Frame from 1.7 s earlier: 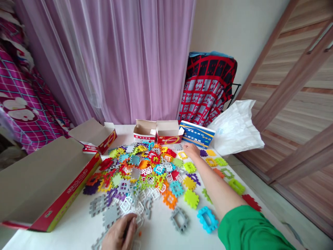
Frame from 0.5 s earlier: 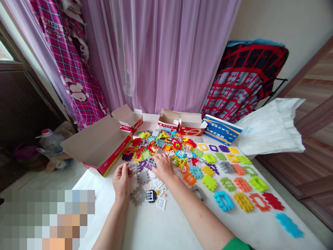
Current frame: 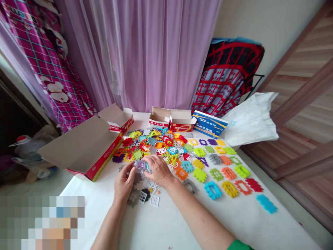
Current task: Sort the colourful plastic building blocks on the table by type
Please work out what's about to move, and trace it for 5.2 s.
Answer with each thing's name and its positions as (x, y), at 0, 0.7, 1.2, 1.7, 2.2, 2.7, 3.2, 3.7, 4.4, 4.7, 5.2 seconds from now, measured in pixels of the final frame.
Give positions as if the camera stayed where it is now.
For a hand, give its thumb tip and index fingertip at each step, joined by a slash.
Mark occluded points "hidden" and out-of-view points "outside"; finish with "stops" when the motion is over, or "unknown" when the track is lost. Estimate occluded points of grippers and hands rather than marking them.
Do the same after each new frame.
light grey open-frame block: (140, 167) (147, 172) (166, 164) (217, 157) (215, 158) (212, 156) (202, 166) (234, 169) (189, 186) (189, 186) (210, 184)
left hand: (135, 168)/(133, 164) (144, 172)/(139, 172) (142, 170)/(140, 169) (142, 169)/(139, 168) (142, 169)/(139, 167) (133, 167)/(130, 165) (111, 168)/(108, 167) (115, 167)/(112, 166) stops
right hand: (144, 171)/(141, 160) (147, 178)/(149, 165) (165, 169)/(169, 161) (219, 160)/(224, 157) (216, 161)/(221, 158) (208, 157)/(211, 153) (200, 165)/(204, 160) (229, 176)/(231, 170) (192, 195)/(195, 184) (193, 195)/(195, 184) (207, 190)/(212, 182)

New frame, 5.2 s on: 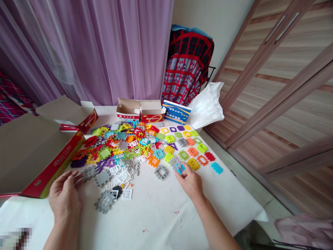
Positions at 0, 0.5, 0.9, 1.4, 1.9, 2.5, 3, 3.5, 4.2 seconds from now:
light grey open-frame block: (177, 166) (190, 154) (181, 144) (168, 161) (146, 177) (148, 172) stops
grey four-hole block: (89, 173) (89, 173) (89, 173) (89, 173) (89, 173) (89, 173) (89, 173) (89, 173) (83, 182)
left hand: (76, 174)/(71, 173) (77, 174)/(72, 173) (76, 173)/(73, 173) (77, 172)/(74, 171) (77, 173)/(75, 171) (78, 173)/(76, 171) (78, 173)/(76, 171) (73, 179)/(73, 175) (88, 185)/(78, 176)
right hand: (176, 171)/(180, 163) (188, 157)/(192, 151) (180, 149)/(184, 144) (167, 167)/(169, 158) (145, 185)/(150, 175) (147, 181)/(154, 169) (152, 181)/(150, 178) (151, 182)/(148, 181) (152, 184)/(148, 183)

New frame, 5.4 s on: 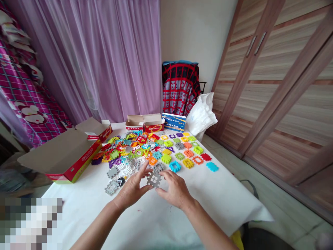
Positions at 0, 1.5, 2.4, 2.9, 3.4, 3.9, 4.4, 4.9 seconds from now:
grey four-hole block: (155, 179) (179, 144) (159, 167) (159, 168) (159, 168) (162, 167) stops
left hand: (151, 185)/(149, 161) (97, 176)/(93, 171) stops
right hand: (159, 187)/(157, 174) (180, 148)/(182, 144) (161, 171)/(164, 164) (161, 172)/(165, 167) (159, 174)/(164, 166) (162, 172)/(167, 168) (163, 171)/(168, 166) (147, 158)/(145, 157)

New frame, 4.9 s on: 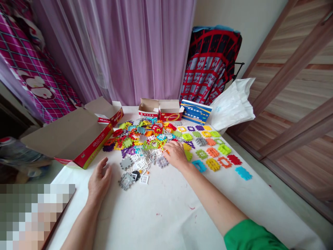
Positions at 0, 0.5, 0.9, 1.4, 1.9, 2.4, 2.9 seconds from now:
lime green open-frame block: (154, 144) (155, 144) (154, 159) (157, 164) (155, 163) stops
left hand: (109, 165)/(107, 159) (110, 166)/(107, 159) (131, 166)/(132, 159) (153, 164)/(150, 170) (151, 164)/(147, 170) stops
right hand: (164, 151)/(162, 150) (155, 146)/(155, 143) (156, 161)/(155, 164) (164, 157)/(158, 168) (157, 172)/(156, 157) (156, 172)/(158, 160) (154, 173)/(157, 161)

